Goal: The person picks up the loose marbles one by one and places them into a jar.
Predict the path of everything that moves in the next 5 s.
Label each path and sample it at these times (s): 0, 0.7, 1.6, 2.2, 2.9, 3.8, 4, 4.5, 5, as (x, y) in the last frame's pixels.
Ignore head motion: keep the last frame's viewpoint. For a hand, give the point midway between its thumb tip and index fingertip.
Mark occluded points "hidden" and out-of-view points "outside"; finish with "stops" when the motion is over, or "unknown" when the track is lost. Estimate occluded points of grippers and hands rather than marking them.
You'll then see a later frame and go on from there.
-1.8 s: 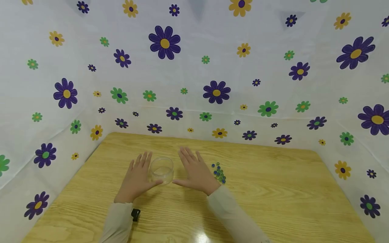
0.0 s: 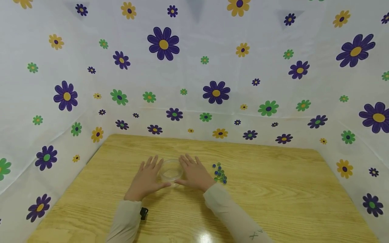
clear round plastic jar: (171, 172) (180, 175) (186, 182) stops
left hand: (163, 168) (172, 170) (178, 175) (178, 174) unknown
right hand: (172, 166) (180, 170) unknown

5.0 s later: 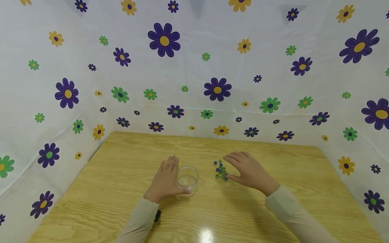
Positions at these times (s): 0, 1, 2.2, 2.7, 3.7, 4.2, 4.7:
blue glass marble: (226, 179) (226, 179) (226, 178) (226, 179) (233, 181) (236, 182) (238, 183)
right hand: (217, 165) (226, 173) (220, 176) (220, 176) (223, 178) (226, 180) (228, 181)

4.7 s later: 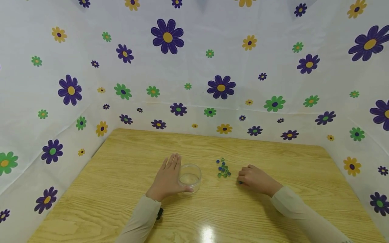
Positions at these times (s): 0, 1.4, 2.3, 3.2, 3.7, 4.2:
blue glass marble: (241, 182) (237, 177) (217, 173) (204, 172) (200, 175) (196, 179)
right hand: (230, 180) (227, 173) (208, 169) (197, 168) (192, 171) (192, 170)

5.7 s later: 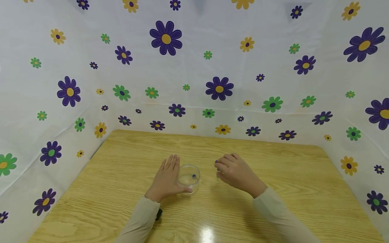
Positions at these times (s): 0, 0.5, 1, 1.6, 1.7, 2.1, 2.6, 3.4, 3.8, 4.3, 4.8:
right hand: (209, 167) (218, 166) (223, 169) (221, 170) (221, 170) (220, 171) (220, 172) (220, 172) (221, 172) stops

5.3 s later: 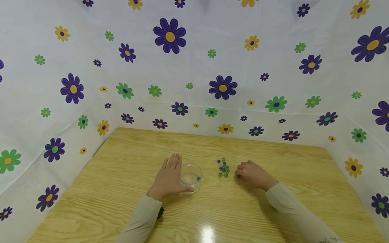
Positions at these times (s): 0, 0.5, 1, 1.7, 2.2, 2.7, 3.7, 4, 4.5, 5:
right hand: (229, 174) (229, 175) (230, 174) (229, 170) (225, 169) (219, 168) (204, 168) (200, 169) (195, 171) (192, 172)

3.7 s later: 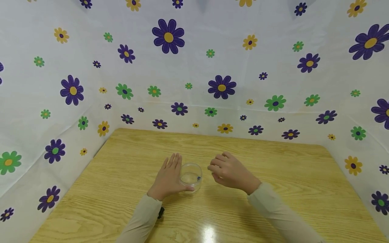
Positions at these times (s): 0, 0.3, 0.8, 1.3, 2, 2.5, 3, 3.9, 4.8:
right hand: (204, 167) (200, 168) (195, 170) (192, 172) (191, 172) (194, 172) (200, 170) (218, 164) (221, 169)

